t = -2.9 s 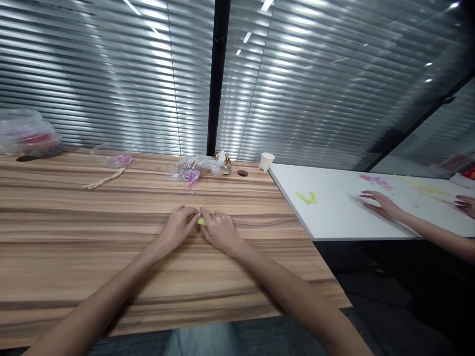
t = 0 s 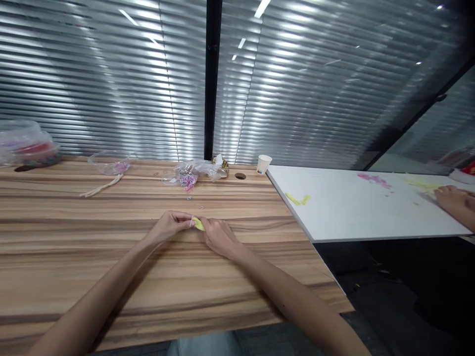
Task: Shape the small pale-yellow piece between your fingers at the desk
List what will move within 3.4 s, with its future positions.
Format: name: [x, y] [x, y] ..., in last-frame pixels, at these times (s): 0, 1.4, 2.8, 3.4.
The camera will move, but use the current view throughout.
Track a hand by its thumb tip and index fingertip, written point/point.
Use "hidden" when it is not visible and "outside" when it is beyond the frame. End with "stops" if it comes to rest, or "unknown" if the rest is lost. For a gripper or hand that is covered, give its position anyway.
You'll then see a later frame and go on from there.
right hand: [207, 229]/[199, 220] [200, 226]/[200, 225] [196, 232]/[198, 225] [197, 232]/[197, 224]

